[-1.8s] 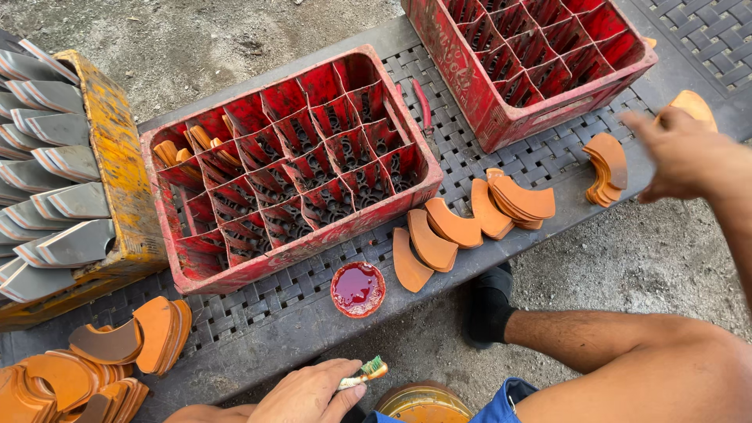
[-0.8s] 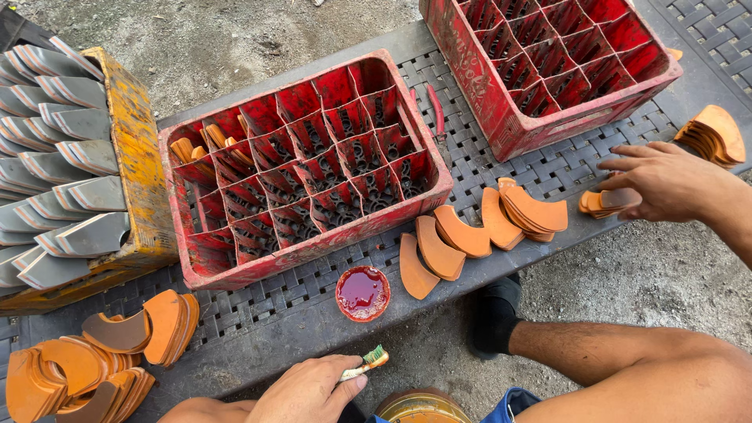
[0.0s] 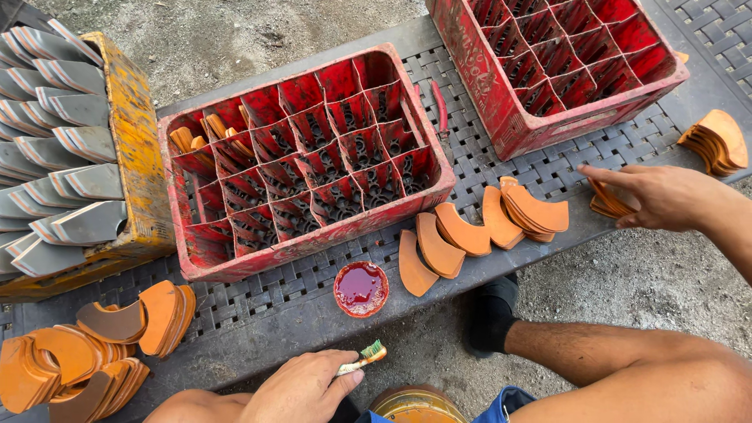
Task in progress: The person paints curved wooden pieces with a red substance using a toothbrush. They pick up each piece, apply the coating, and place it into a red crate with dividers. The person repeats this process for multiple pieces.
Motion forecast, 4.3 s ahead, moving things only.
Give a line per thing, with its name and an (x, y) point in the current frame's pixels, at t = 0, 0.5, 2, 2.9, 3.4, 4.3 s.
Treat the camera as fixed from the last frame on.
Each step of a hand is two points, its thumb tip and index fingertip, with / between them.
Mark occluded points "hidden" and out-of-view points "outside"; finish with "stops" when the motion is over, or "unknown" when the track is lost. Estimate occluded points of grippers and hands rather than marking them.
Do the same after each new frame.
green and white toothbrush: (356, 364) (356, 365) (357, 362) (359, 378) (351, 393) (349, 396)
stack of orange curved pieces with brownish top: (609, 197) (603, 198) (616, 198) (521, 211) (494, 210) (507, 213)
left hand: (359, 375)/(359, 364) (359, 375)/(358, 369) (358, 374)/(358, 368) (353, 391)/(351, 370) (342, 408)/(336, 385) (339, 410)/(332, 383)
right hand: (618, 230)/(587, 170) (606, 225)/(582, 181) (627, 229)/(622, 183) (522, 242)/(542, 232) (494, 242)/(521, 229) (499, 248)/(529, 217)

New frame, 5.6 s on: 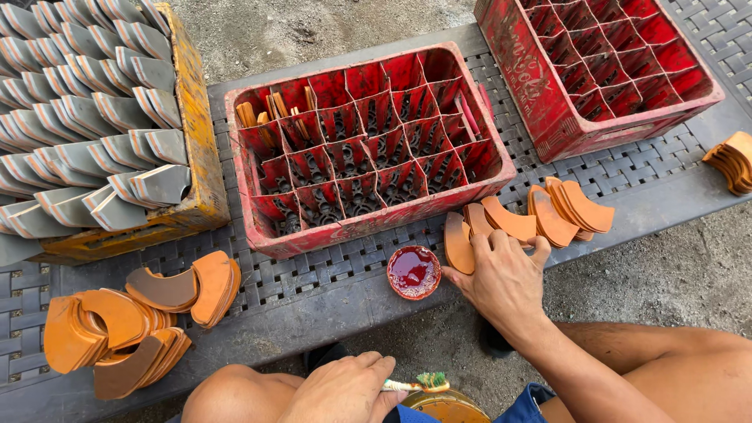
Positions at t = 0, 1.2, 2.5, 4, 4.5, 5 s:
green and white toothbrush: (405, 385) hidden (541, 315) hidden hidden hidden
stack of orange curved pieces with pale top: (732, 162) (732, 162) (724, 155) (661, 175) stops
gray curved piece: hidden outside outside outside outside (690, 75)
single orange curved piece: (729, 67) (729, 67) (729, 67) (729, 67) (703, 124) (640, 125)
left hand: (398, 398)/(383, 377) (435, 371)/(436, 363) (571, 330)/(567, 336) unknown
right hand: (444, 271)/(479, 244) (751, 177)/outside (683, 203)/(679, 168) (678, 70)/(693, 60) (662, 92)/(698, 89) (681, 111)/(658, 103)

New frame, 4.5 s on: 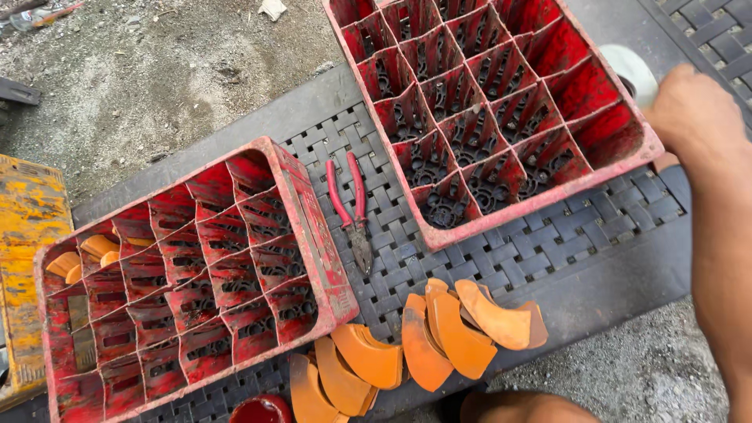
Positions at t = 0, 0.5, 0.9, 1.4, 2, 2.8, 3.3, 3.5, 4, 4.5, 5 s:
green and white toothbrush: hidden hidden outside outside outside outside (334, 337) (420, 339) (308, 416) (321, 410) (364, 385)
gray curved piece: (631, 71) (557, 160) outside outside outside hidden hidden hidden hidden hidden hidden
single orange curved piece: (664, 161) (556, 183) hidden hidden hidden hidden hidden hidden hidden hidden hidden
right hand: (619, 105)/(677, 91) (598, 171)/(580, 149) (259, 396)/(280, 394) outside (326, 397)/(333, 385) outside/(282, 421) (337, 399)/(332, 374) (392, 370)/(405, 363) outside/(336, 420) (340, 420)/(346, 402) (352, 402)/(369, 393)

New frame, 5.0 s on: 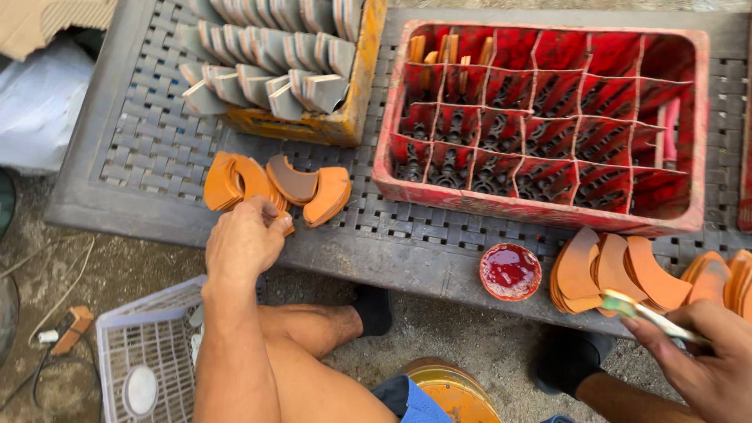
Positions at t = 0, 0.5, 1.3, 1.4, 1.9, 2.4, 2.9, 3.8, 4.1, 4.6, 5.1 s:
green and white toothbrush: (658, 320) (633, 339) (587, 271) (586, 272) (588, 281) (581, 285) (626, 292) (661, 260) (697, 270) (610, 244) (563, 289)
thin bunch of orange curved pieces: (578, 269) (578, 269) (593, 264) (593, 266) (594, 275) (594, 278) (598, 281) (585, 270) (585, 280) (486, 264) (447, 240)
left hand: (288, 219)/(273, 214) (349, 234)/(300, 217) (483, 350)/(467, 314) (488, 356)/(469, 319) (486, 366)/(471, 326) (502, 366)/(483, 329) (580, 328)/(580, 315) (583, 316)/(566, 291) (578, 331)/(570, 295) (487, 315)/(479, 282) (450, 287)/(443, 263)
right hand: (628, 326)/(652, 329) (615, 334)/(634, 332) (573, 295)/(621, 283) (574, 296)/(621, 285) (575, 308)/(623, 299) (579, 314)/(627, 308) (589, 325)/(622, 319) (582, 280)/(608, 220) (616, 283)/(623, 217) (624, 288)/(618, 252) (597, 330)/(580, 288)

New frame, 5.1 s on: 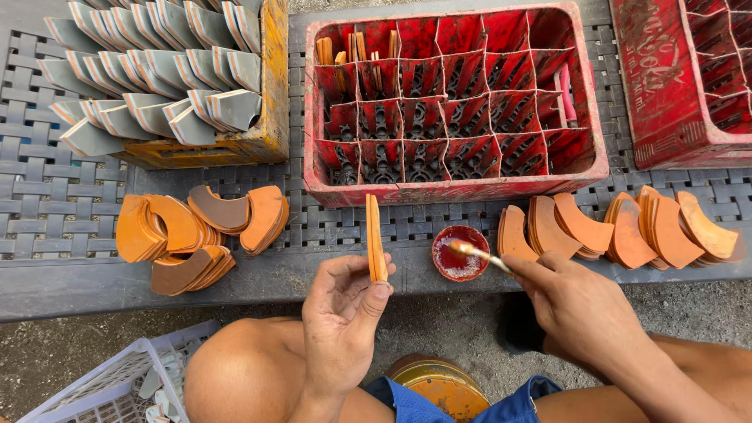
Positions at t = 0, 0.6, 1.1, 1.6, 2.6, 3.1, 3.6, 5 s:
green and white toothbrush: (489, 257) (474, 284) (484, 291) (474, 234) (509, 196) (462, 262) (514, 190) (543, 193)
thin bunch of orange curved pieces: (375, 240) (377, 230) (373, 238) (415, 266) (422, 263) (447, 222) (454, 224) (449, 232)
left hand: (384, 286)/(373, 264) (386, 276)/(375, 253) (377, 273)/(368, 248) (394, 298)/(402, 262) (416, 307)/(411, 263) (440, 266)/(421, 218) (444, 264)/(424, 220) (440, 274)/(418, 232)
right hand: (524, 286)/(503, 253) (508, 311)/(486, 277) (517, 303)/(495, 292) (482, 267)/(473, 245) (518, 229)/(515, 200) (508, 277)/(488, 245) (548, 240)/(533, 211) (558, 237)/(550, 208)

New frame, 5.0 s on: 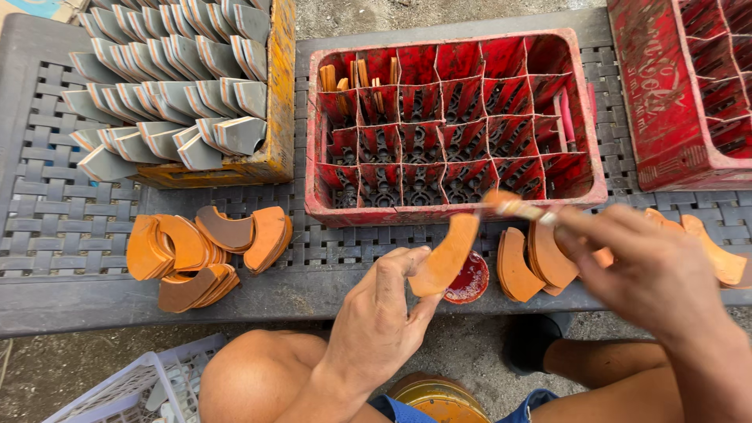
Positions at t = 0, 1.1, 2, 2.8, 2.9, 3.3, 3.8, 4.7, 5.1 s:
green and white toothbrush: (541, 215) (514, 285) (476, 305) (475, 278) (487, 248) (476, 297) (485, 289) (517, 251) (527, 244)
thin bunch of orange curved pieces: (447, 255) (435, 266) (373, 257) (429, 303) (431, 305) (430, 305) (421, 293) (444, 246) (452, 259)
left hand: (439, 295)/(416, 255) (438, 293)/(450, 260) (373, 274)/(391, 257) (415, 316)/(448, 310) (414, 319)/(449, 313) (415, 322)/(450, 313) (407, 318)/(443, 304) (433, 281)/(418, 247) (437, 288)/(425, 254)
right hand: (556, 259)/(547, 231) (490, 321)/(512, 279) (498, 321)/(505, 316) (495, 289)/(493, 278) (495, 277)/(494, 266) (495, 292)/(496, 277) (496, 291)/(496, 274) (525, 275)/(537, 263) (533, 269)/(540, 253)

